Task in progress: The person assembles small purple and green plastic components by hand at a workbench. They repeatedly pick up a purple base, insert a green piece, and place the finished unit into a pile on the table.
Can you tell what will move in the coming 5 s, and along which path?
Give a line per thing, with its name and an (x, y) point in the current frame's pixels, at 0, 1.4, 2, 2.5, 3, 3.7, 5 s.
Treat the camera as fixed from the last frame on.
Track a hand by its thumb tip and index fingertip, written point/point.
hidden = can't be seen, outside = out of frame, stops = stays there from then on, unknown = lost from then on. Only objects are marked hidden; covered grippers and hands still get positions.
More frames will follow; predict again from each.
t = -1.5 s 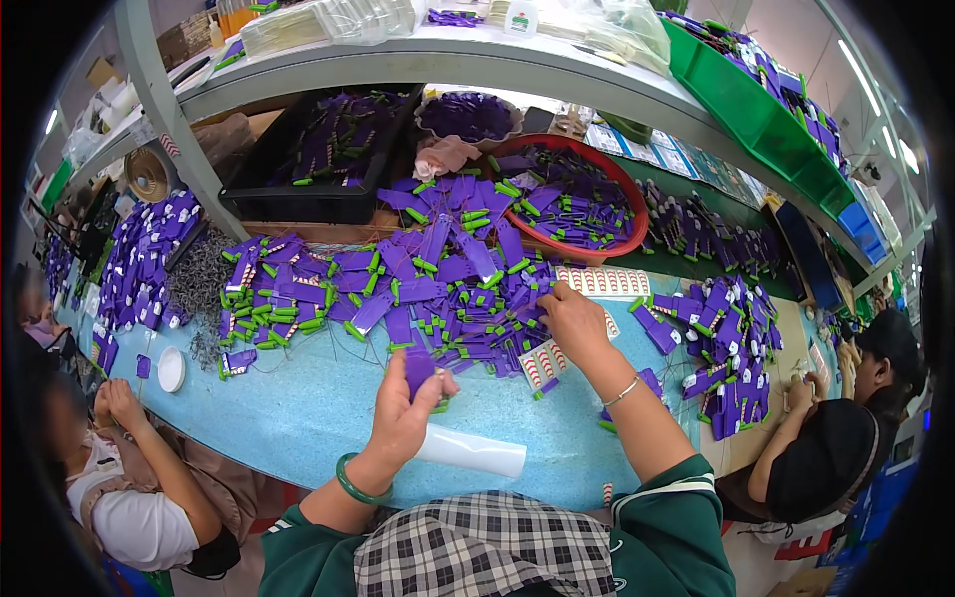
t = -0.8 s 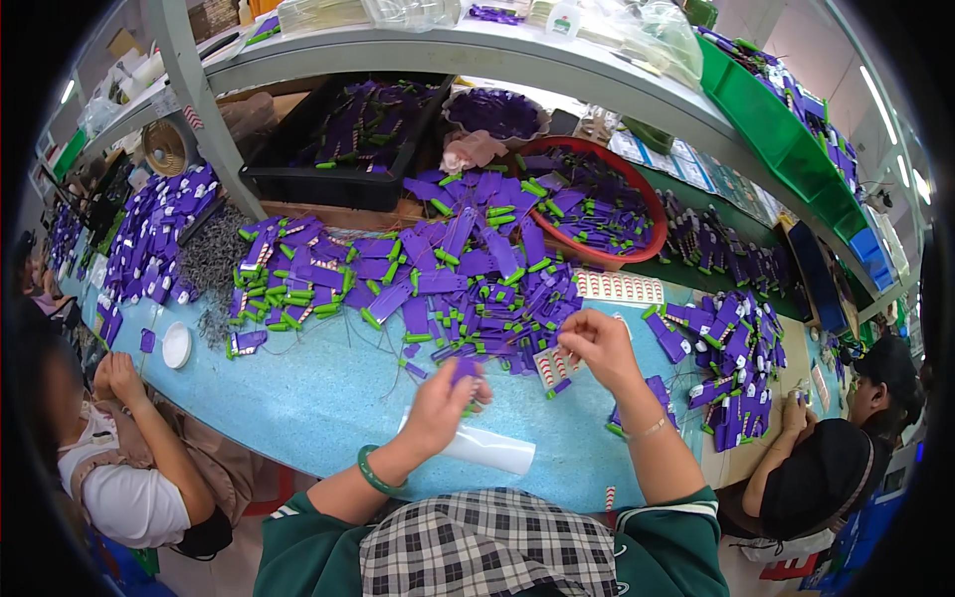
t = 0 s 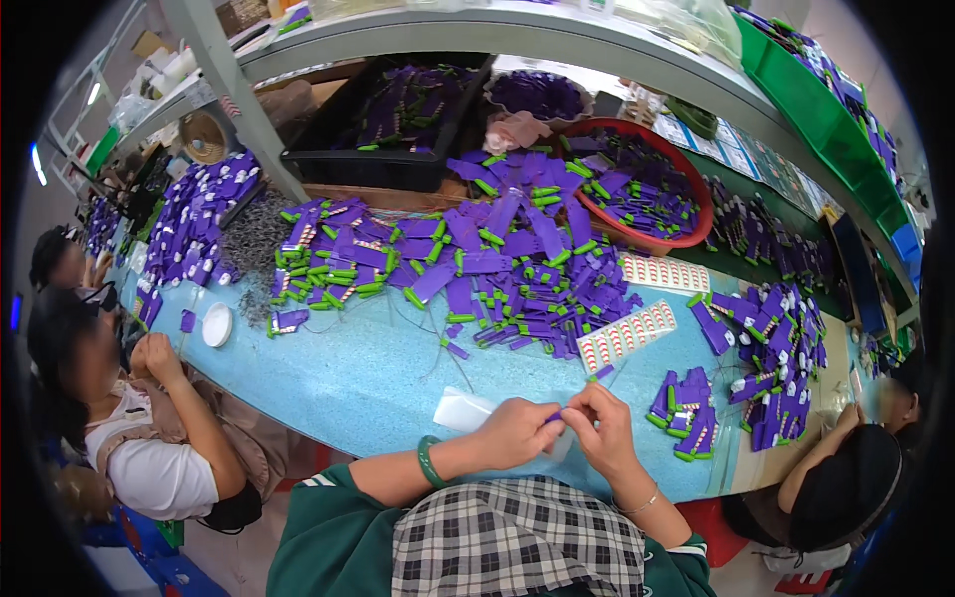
purple plastic base with green end: (554, 425) (669, 384) hidden hidden hidden hidden hidden
purple plastic base with green end: hidden (420, 349) (509, 340) (508, 368) (514, 405) (492, 407) (491, 388)
empty white sticker backing sheet: (466, 410) (581, 588) hidden hidden hidden hidden hidden
sheet of red and white stickers: (627, 336) (627, 336) (627, 336) (596, 369) (617, 416) (554, 422) (550, 451)
left hand: (563, 425)/(557, 427) (423, 358)/(425, 355) (517, 349)/(523, 341) (525, 384)/(528, 380) (538, 415)/(535, 411) (516, 411)/(512, 408) (506, 402)/(509, 394)
right hand: (562, 412)/(573, 412) outside (647, 389)/(644, 364) (634, 381)/(630, 362) (546, 424)/(553, 403) (590, 442)/(610, 444) (555, 409)/(556, 403)

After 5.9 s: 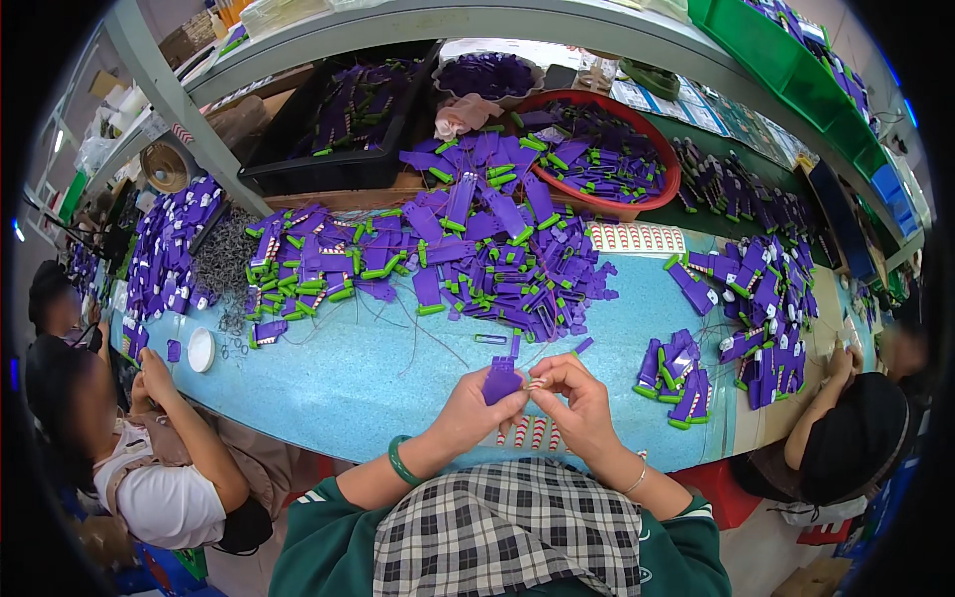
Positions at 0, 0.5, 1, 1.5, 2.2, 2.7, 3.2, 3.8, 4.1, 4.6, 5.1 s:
purple plastic base with green end: (501, 382) (517, 374) (518, 376) (525, 389) (518, 400) (529, 418) (528, 415) (545, 388) (539, 382) (543, 393) (510, 393)
red and white teeth sticker: (533, 385) (538, 385) (536, 390) (546, 392) hidden hidden (540, 404) (560, 382) (552, 376) (540, 383) (529, 389)
narrow purple insert with green tip: (489, 339) (489, 339) (489, 339) (489, 339) (489, 339) (489, 339) (489, 339) (495, 356) (526, 398) (522, 380) (551, 404)
left hand: (523, 394)/(523, 383) (519, 389)/(530, 359) (523, 402)/(534, 366) (532, 406)/(543, 394) (519, 403)/(517, 394) (516, 433)/(513, 440) (509, 420)/(514, 419) (504, 367)/(499, 351) (523, 406)/(525, 390) (516, 390)/(519, 374) (532, 405)/(535, 396)
right hand: (532, 397)/(535, 380) (533, 390)/(539, 387) (530, 395)/(539, 389) (530, 396)/(544, 379) (563, 378)/(537, 365) (531, 389)/(539, 403) (552, 427)/(550, 443) (555, 405)/(542, 377) (545, 402)/(536, 388) (565, 408)/(559, 387) (536, 420)/(541, 400)

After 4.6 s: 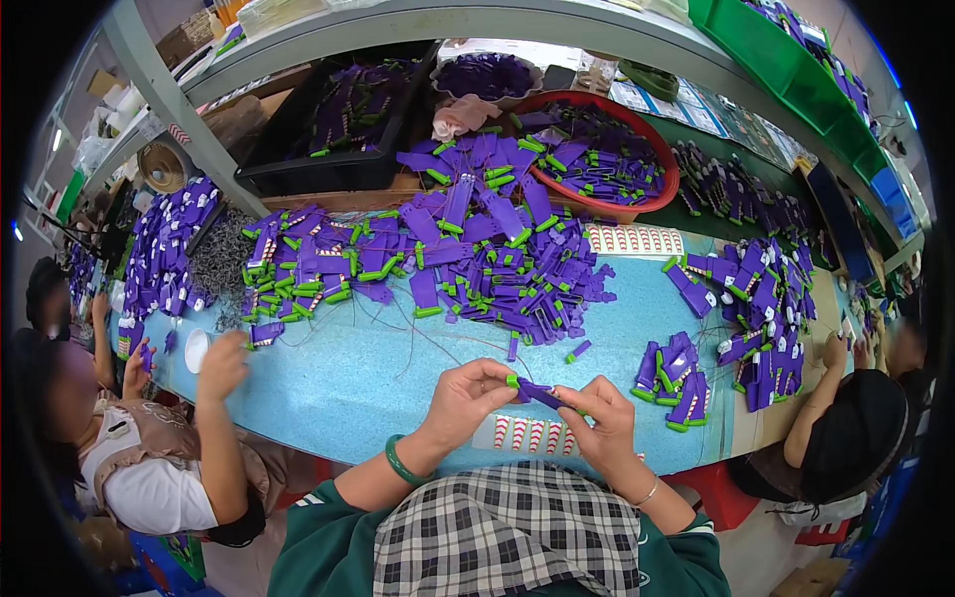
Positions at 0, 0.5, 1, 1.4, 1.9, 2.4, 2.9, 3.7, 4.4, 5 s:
purple plastic base with green end: (540, 396) (507, 396) (506, 394) (438, 356) (452, 364) (527, 401) (531, 414) (627, 390) stops
purple plastic base with green end: hidden hidden hidden hidden hidden hidden hidden (435, 216) (480, 390) (498, 383)
red and white teeth sticker: (538, 385) (526, 392) (489, 377) (454, 362) (466, 367) hidden hidden (639, 388) stops
narrow purple insert with green tip: (519, 384) (548, 407) hidden hidden hidden hidden hidden hidden hidden hidden
small purple plastic cap: hidden hidden hidden (607, 277) (601, 305) (540, 392) (538, 403) hidden hidden hidden
left hand: (513, 393)/(516, 377) (529, 408)/(533, 399) (505, 410)/(499, 408) (444, 349)/(451, 342) (455, 353)/(468, 349) (536, 412)/(534, 403) (546, 417)/(542, 419) (433, 238)/(430, 218) (488, 400)/(492, 388) (522, 402)/(521, 404)
right hand: (562, 411)/(557, 390) (533, 423)/(538, 402) (567, 377)/(578, 369) (615, 304)/(614, 300) (604, 311)/(601, 309) (543, 399)/(550, 394) (541, 399)/(547, 399) (514, 427)/(515, 411) (520, 419)/(516, 416) (541, 390)/(550, 373)

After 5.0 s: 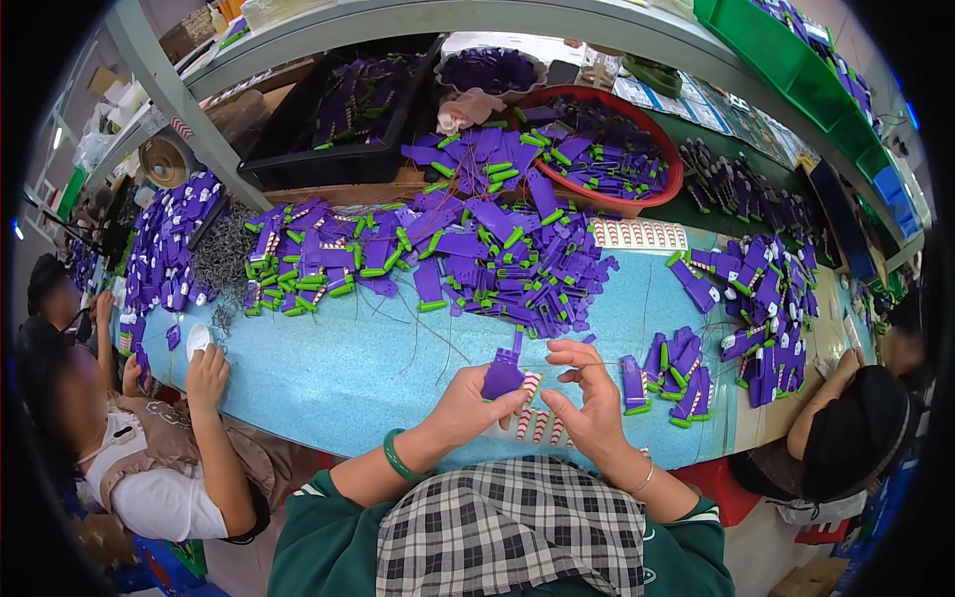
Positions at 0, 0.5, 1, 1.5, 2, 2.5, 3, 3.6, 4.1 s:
purple plastic base with green end: (503, 376) (516, 369) (518, 370) (518, 377) (523, 387) (539, 415) (531, 410) (536, 412) (563, 368)
red and white teeth sticker: (530, 385) (538, 377) (540, 380) (539, 385) (539, 396) (543, 428) (545, 417) (547, 404) (578, 366)
left hand: (527, 395)/(526, 397) (519, 385)/(532, 355) (520, 391)/(534, 357) (534, 399)/(541, 372) (522, 393)/(543, 393) (537, 402)/(536, 421) (517, 414)/(520, 423) (516, 410)/(522, 408) (506, 329)/(511, 318)
right hand: (547, 383)/(555, 366) (533, 389)/(540, 388) (532, 390)/(542, 389) (535, 392)/(546, 397) (532, 395)/(545, 373) (557, 384)/(526, 380) (540, 385)/(539, 395) (558, 428)/(556, 453) (568, 384)/(563, 365)

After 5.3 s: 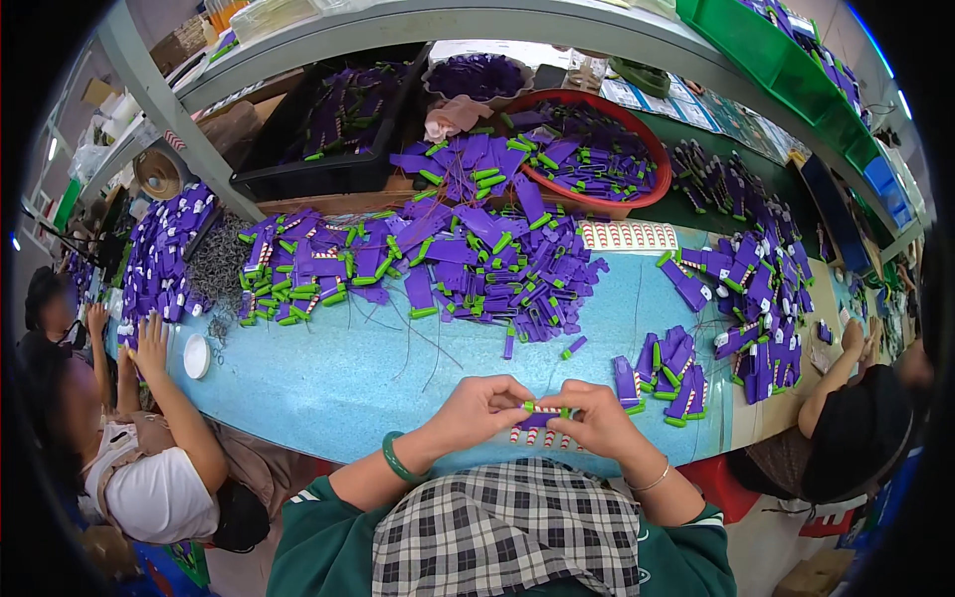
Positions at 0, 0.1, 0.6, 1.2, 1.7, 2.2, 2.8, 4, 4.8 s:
purple plastic base with green end: (546, 416) (513, 391) (504, 395) (466, 349) (527, 396) (539, 411) (638, 325) stops
red and white teeth sticker: (548, 409) (529, 384) hidden hidden hidden hidden (636, 314) stops
narrow purple insert with green tip: (531, 407) (556, 398) hidden hidden hidden hidden hidden hidden hidden
small purple plastic cap: hidden hidden hidden (572, 320) (538, 385) (544, 396) hidden hidden hidden
left hand: (523, 408)/(529, 396) (532, 400)/(535, 390) (506, 409)/(501, 403) (472, 349)/(480, 348) (533, 408)/(527, 397) (540, 410)/(548, 400) (443, 254)/(440, 245) (507, 383)/(518, 361) (525, 404)/(534, 372)
right hand: (551, 423)/(542, 398) (539, 413)/(543, 380) (550, 381)/(556, 374) (579, 335)/(575, 324) (543, 390)/(552, 379) (547, 391)/(553, 388) (530, 428)/(532, 412) (529, 393)/(535, 390) (525, 395)/(534, 395)

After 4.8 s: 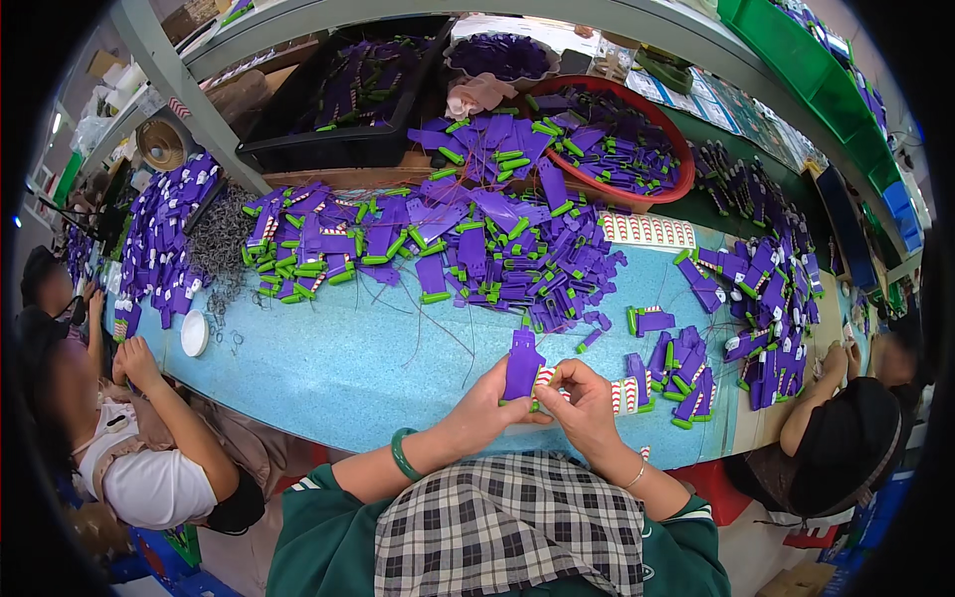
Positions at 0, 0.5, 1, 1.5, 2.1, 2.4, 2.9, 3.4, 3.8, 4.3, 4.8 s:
purple plastic base with green end: (522, 369) (530, 387) (537, 421) (534, 402) (534, 417) (555, 384) (559, 394) (559, 372) (558, 385) (526, 387) (522, 397)
red and white teeth sticker: (543, 381) (545, 397) (531, 421) (544, 407) (549, 409) (558, 400) (570, 386) (574, 368) (560, 374) (543, 382) hidden
narrow purple insert with green tip: hidden hidden hidden hidden hidden hidden (544, 376) (532, 366) (532, 373) (568, 398) hidden
left hand: (537, 397)/(546, 365) (529, 386)/(550, 390) (555, 404)/(555, 439) (522, 410)/(527, 417) (516, 419)/(530, 412) (545, 396)/(544, 383) (540, 380)/(543, 366) (529, 376)/(532, 359) (525, 381)/(531, 367) (543, 401)/(544, 391) (524, 412)/(527, 401)
right hand: (536, 388)/(545, 389) (529, 404)/(542, 372) (548, 399)/(532, 389) (545, 387)/(541, 388) (549, 445)/(560, 463) (564, 400)/(565, 386) (568, 402)/(562, 381) (561, 388)/(559, 363) (571, 401)/(567, 374) (548, 413)/(553, 373) (552, 401)/(565, 395)

